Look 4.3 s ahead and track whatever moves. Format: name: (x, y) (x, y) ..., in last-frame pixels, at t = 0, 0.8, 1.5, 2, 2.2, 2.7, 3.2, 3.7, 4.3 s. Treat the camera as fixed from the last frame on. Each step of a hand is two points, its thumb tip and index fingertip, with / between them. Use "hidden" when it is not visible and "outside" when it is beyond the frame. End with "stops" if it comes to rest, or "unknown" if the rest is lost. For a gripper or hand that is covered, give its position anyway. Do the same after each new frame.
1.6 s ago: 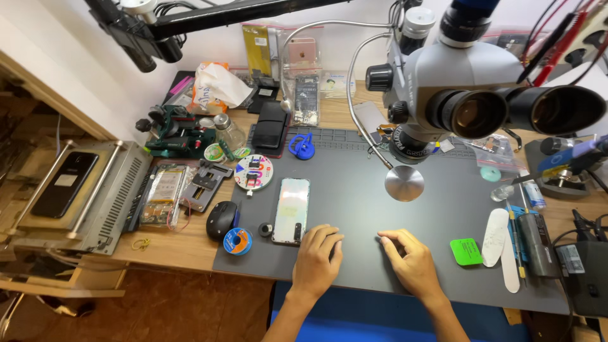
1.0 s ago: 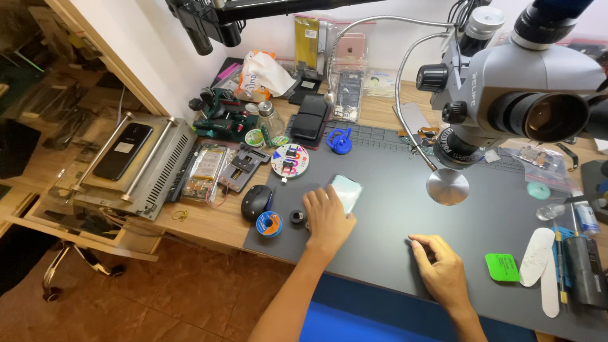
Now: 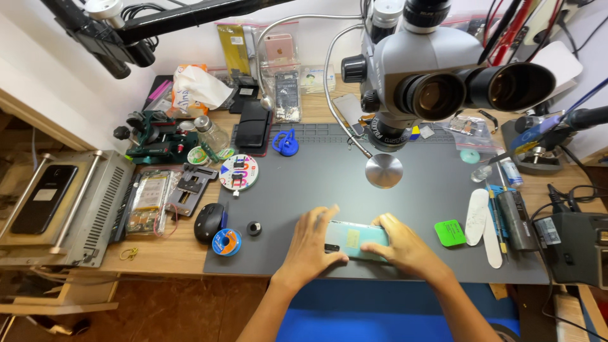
teal and white smartphone: (357, 240) (329, 233) (332, 238) (333, 239) (336, 241) (334, 240) (332, 241) (331, 238) (330, 230)
silver gooseneck lamp with round head: (384, 171) (384, 171) (345, 157) (340, 159) stops
flat white pry tool: (476, 217) (476, 217) (476, 217) (476, 217) (476, 217) (476, 217) (465, 198) (445, 205) (361, 234)
left hand: (346, 260)/(336, 209) (331, 230)/(339, 219) (336, 238)/(343, 228) (336, 239)/(344, 229) (335, 238)/(346, 230) (332, 236)/(346, 232) (330, 238)/(339, 226) (329, 232)/(338, 221) (328, 225)/(332, 222)
right hand: (363, 246)/(376, 235) (425, 199)/(422, 191) (364, 177)/(364, 151) (359, 190)/(363, 164) (408, 211)/(400, 202) (456, 230)/(454, 224) (473, 206)/(474, 196) (445, 204)/(434, 203) (355, 231)/(353, 239)

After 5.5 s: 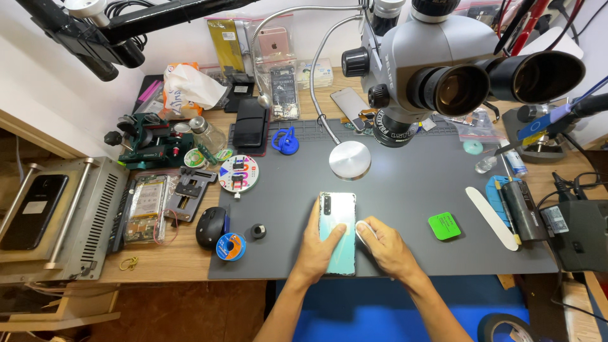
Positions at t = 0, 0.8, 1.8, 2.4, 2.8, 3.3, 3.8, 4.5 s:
flat white pry tool: (366, 234) (361, 248) (361, 252) (361, 239) (358, 264) (360, 270) (361, 269) (360, 259)
left hand: (342, 225)/(322, 194) (341, 222)/(319, 193) (342, 227)/(325, 198) (346, 227)/(325, 194) (337, 219)/(316, 194) (338, 221)/(316, 197) (334, 220)/(309, 200) (340, 225)/(320, 197)
right hand: (361, 225)/(367, 242) (358, 231)/(372, 249) (359, 236)/(373, 256) (363, 224)/(366, 246) (356, 248)/(370, 267) (358, 255)/(370, 272) (359, 254)/(373, 271) (360, 241)/(367, 260)

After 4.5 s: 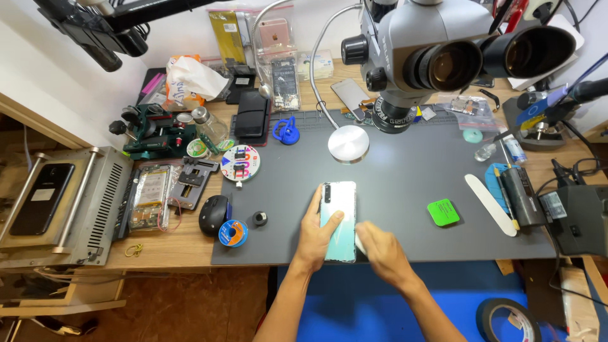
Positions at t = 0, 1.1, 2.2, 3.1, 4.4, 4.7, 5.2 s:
teal and white smartphone: (338, 221) (331, 215) (332, 214) (334, 216) (319, 214) (312, 211) (310, 219)
flat white pry tool: (361, 244) (366, 242) (359, 247) (360, 255) (360, 242) (358, 235) (361, 230)
left hand: (341, 211)/(322, 186) (329, 202)/(327, 195) (341, 219)/(345, 203) (342, 219)/(344, 204) (327, 215)/(310, 200) (306, 213)/(321, 192) (313, 213)/(323, 197)
right hand: (361, 228)/(368, 246) (357, 238)/(362, 251) (358, 231)/(367, 249) (359, 242)/(365, 259) (363, 229)/(365, 246) (358, 223)/(362, 243) (356, 223)/(363, 239)

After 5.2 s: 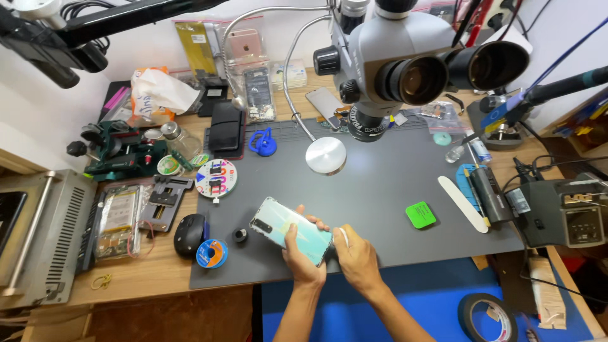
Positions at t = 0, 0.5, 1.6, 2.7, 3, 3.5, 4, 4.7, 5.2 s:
teal and white smartphone: (291, 231) (291, 225) (310, 229) (300, 226) stops
flat white pry tool: (342, 238) (329, 249) (337, 239) (358, 248) (358, 247) (359, 252) stops
small clear dropper bottle: (454, 154) (454, 154) (454, 154) (459, 153) (418, 176) (349, 232) stops
left hand: (293, 226)/(302, 207) (292, 220)/(304, 205) (318, 225)/(322, 227) (305, 221)/(311, 221) (307, 220)/(311, 217) (309, 226)/(319, 220) stops
right hand: (336, 232)/(345, 247) (331, 241)/(337, 257) (334, 231)/(339, 245) (449, 157)/(472, 149) (419, 182)/(428, 172) (361, 235)/(349, 224) (352, 234)/(341, 228) (352, 237)/(342, 228) (349, 243)/(340, 229)

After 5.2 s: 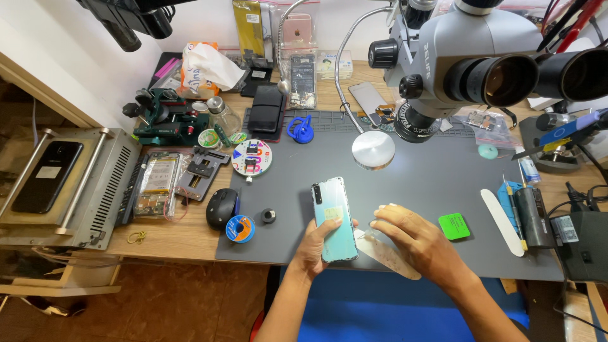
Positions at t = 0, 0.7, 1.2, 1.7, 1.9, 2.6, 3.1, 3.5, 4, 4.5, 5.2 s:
teal and white smartphone: (333, 219) (332, 219) (345, 224) (347, 230) (344, 224) (342, 221) (341, 224) (340, 224) (336, 221) stops
flat white pry tool: (387, 254) (388, 254) (390, 260) (372, 250) (369, 258) (368, 259) (369, 258) (372, 255) (370, 250) (377, 270) (372, 269)
small clear dropper bottle: (379, 228) (414, 196) stops
left hand: (341, 219)/(349, 215) (343, 218)/(341, 214) (360, 227)/(364, 227) (362, 234)/(366, 230) (358, 226)/(365, 224) (354, 221)/(362, 220) (352, 222)/(356, 217) (350, 221)/(354, 216) (347, 217)/(351, 210) (345, 216)/(350, 209) (343, 215)/(351, 215)
right hand: (380, 242)/(375, 225) (408, 204)/(420, 193) (393, 233)/(385, 236) (371, 238)/(371, 254) (369, 243)/(372, 260) (368, 247)/(371, 263) (368, 247)/(371, 262) (370, 244)/(372, 261) (373, 238)/(374, 255) (372, 238)/(379, 259) (370, 237)/(374, 255)

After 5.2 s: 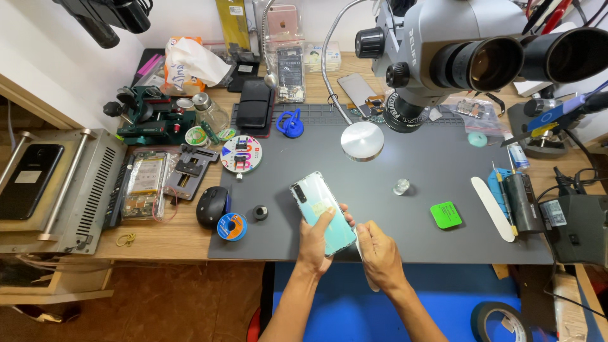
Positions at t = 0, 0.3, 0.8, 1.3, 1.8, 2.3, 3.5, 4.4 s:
flat white pry tool: (365, 260) (364, 260) (362, 261) (361, 259) (354, 259) (357, 273) (353, 270) (352, 272)
small clear dropper bottle: (401, 186) (401, 186) (401, 186) (401, 186) (401, 186) (401, 186) (359, 228) (376, 214)
left hand: (334, 208)/(341, 207) (335, 209)/(341, 207) (333, 208)/(334, 203) (329, 210)/(328, 205) (324, 208)/(326, 204) (312, 205)/(312, 190) stops
right hand: (362, 228)/(367, 247) (363, 230)/(370, 249) (363, 230)/(368, 248) (363, 230)/(365, 246) (355, 233)/(360, 250) (377, 228)/(357, 235) (368, 225)/(357, 220) (384, 215)/(381, 203)

